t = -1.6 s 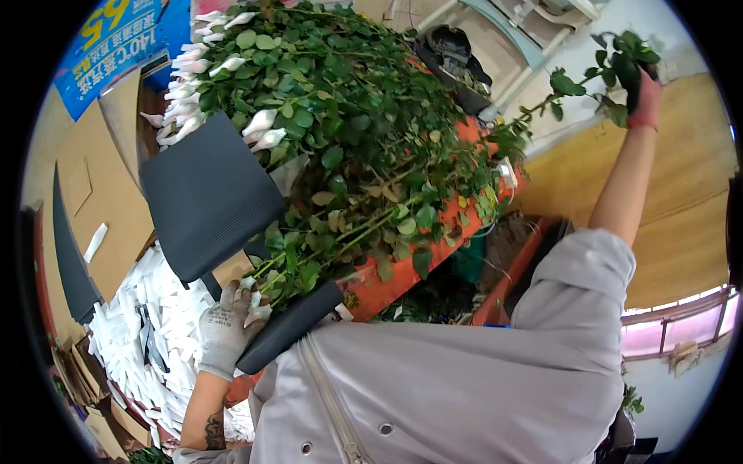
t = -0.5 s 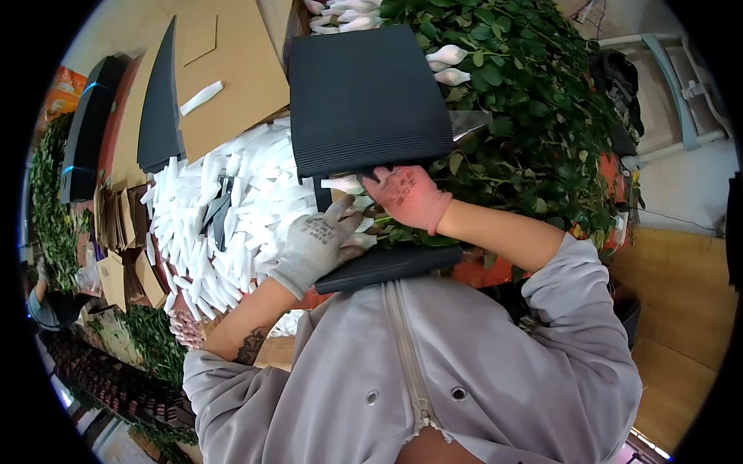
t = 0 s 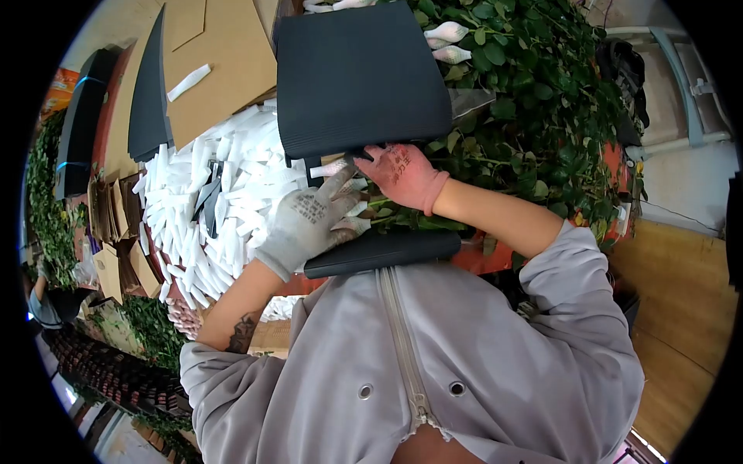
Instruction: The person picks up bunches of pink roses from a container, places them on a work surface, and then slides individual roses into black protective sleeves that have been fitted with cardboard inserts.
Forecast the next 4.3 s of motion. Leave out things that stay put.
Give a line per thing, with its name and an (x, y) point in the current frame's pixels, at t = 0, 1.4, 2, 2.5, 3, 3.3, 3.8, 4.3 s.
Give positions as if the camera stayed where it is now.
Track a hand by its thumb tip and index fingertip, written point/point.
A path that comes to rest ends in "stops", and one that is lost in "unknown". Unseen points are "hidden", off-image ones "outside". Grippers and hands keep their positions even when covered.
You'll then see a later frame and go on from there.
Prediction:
long-stemmed pink rose: (354, 166) (385, 161) stops
white mesh bud sleeve: hidden (343, 204) (333, 211) (265, 201) hidden hidden hidden hidden
left hand: (350, 231)/(355, 193) (330, 245)/(344, 232) (330, 244)/(346, 231) (258, 216)/(267, 204) (327, 222)/(348, 211) (324, 229)/(347, 214) (332, 234)/(350, 227) (299, 197)/(302, 193)
right hand: (382, 178)/(360, 162) (379, 225)/(376, 217) (370, 209)/(365, 200) (371, 209)/(365, 200) (372, 234)/(372, 216) (372, 225)/(371, 203) (369, 195)/(360, 184) (371, 195)/(363, 184)

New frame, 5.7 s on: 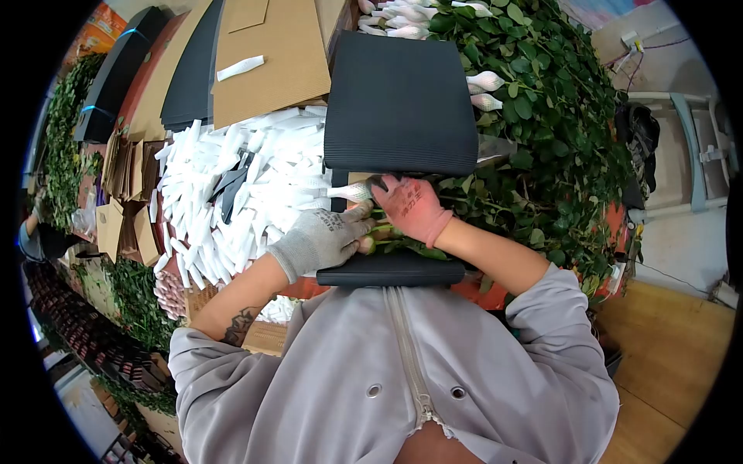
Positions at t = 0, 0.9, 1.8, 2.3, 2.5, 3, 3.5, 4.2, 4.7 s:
long-stemmed pink rose: hidden hidden (531, 43) (639, 13) outside (562, 20) (562, 20) hidden hidden
long-stemmed pink rose: hidden hidden (510, 16) (510, 16) (510, 16) (472, 12) hidden (392, 190) (383, 179)
white mesh bud sleeve: (349, 191) (326, 188) hidden hidden hidden hidden hidden hidden hidden
left hand: (355, 240)/(367, 224) (316, 200)/(333, 182) (356, 213)/(374, 194) (358, 214)/(372, 195) (361, 211)/(375, 191) (355, 222)/(368, 199) (366, 231)/(368, 193) (364, 248)/(364, 204) (363, 251)/(363, 210)
right hand: (391, 205)/(379, 184) (390, 200)/(380, 185) (524, 37)/(523, 36) (648, 28)/(652, 17) outside (449, 15)/(446, 10) unknown

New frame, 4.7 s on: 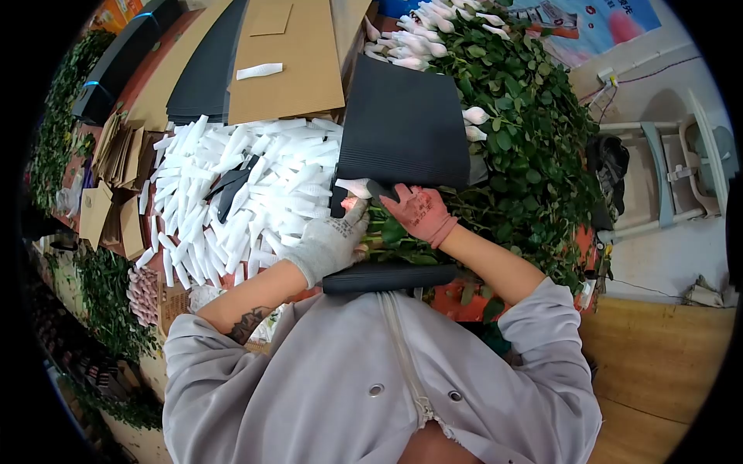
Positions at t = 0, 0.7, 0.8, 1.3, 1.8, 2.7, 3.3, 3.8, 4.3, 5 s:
black corrugated wrapping sheet: (404, 125) (404, 125) (404, 125) (404, 125) (404, 125) (404, 125) (404, 125) (404, 125) (404, 125) (458, 115)
long-stemmed pink rose: hidden (380, 212) (380, 212) (380, 212) (380, 212) (369, 206) (371, 206) (379, 207) (380, 210) (360, 214)
left hand: (362, 255)/(363, 217) (353, 188)/(332, 196) (355, 180)/(340, 193) (338, 180)/(330, 190) (350, 206)/(367, 196) (341, 199)/(358, 191) (361, 214)/(359, 204) (359, 218)/(353, 202) (357, 237)/(360, 198) (339, 190)/(256, 116)
right hand: (398, 210)/(381, 197) (397, 205)/(382, 193) (397, 205)/(384, 194) (393, 203)/(377, 189) (396, 209)/(381, 195) (385, 219)/(371, 207) (378, 238)/(377, 226) (386, 242)/(387, 236) (380, 260)/(388, 247) (561, 110)/(536, 94)

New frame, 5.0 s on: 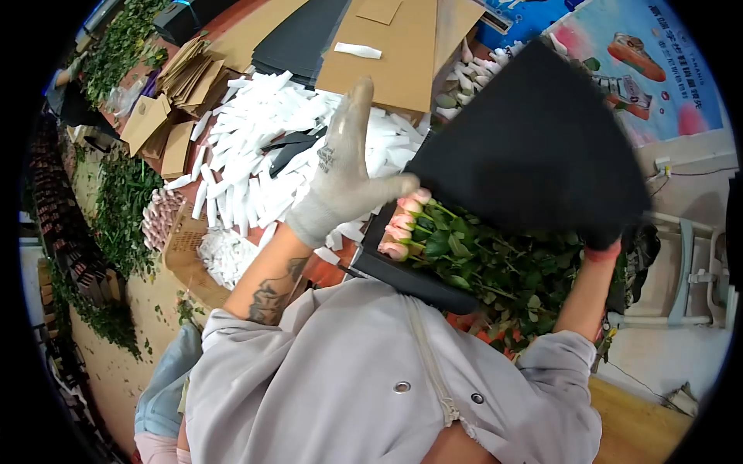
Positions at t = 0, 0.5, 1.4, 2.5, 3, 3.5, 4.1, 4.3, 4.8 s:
black corrugated wrapping sheet: (528, 157) (448, 219) (467, 191) (441, 206) (434, 228) (446, 211) (469, 237) stops
small brown cardboard insert: (176, 151) (176, 151) (181, 138) (438, 234) (447, 237) (427, 227) stops
bunch of roses with white mesh caps: hidden hidden hidden (572, 193) (572, 193) (572, 193) (553, 202) (573, 194) (620, 159)
bunch of roses with white mesh caps: hidden hidden hidden hidden hidden hidden (534, 211) (534, 211) (530, 191)
left hand: (415, 183)/(364, 86) (361, 284)/(378, 250) (192, 155)/(170, 146) (406, 266)/(425, 253) (401, 285)/(401, 271) (410, 282)/(413, 266) (507, 235)/(514, 213) (551, 185)/(547, 169) (513, 190)/(535, 167)
right hand: (619, 181)/(601, 160) (414, 257)/(402, 230) (432, 258)/(426, 232) (461, 248)/(470, 215) (463, 226)/(467, 217) (439, 234)/(442, 237) (549, 209)/(559, 178) (572, 188)/(575, 177) (623, 163)/(625, 144)

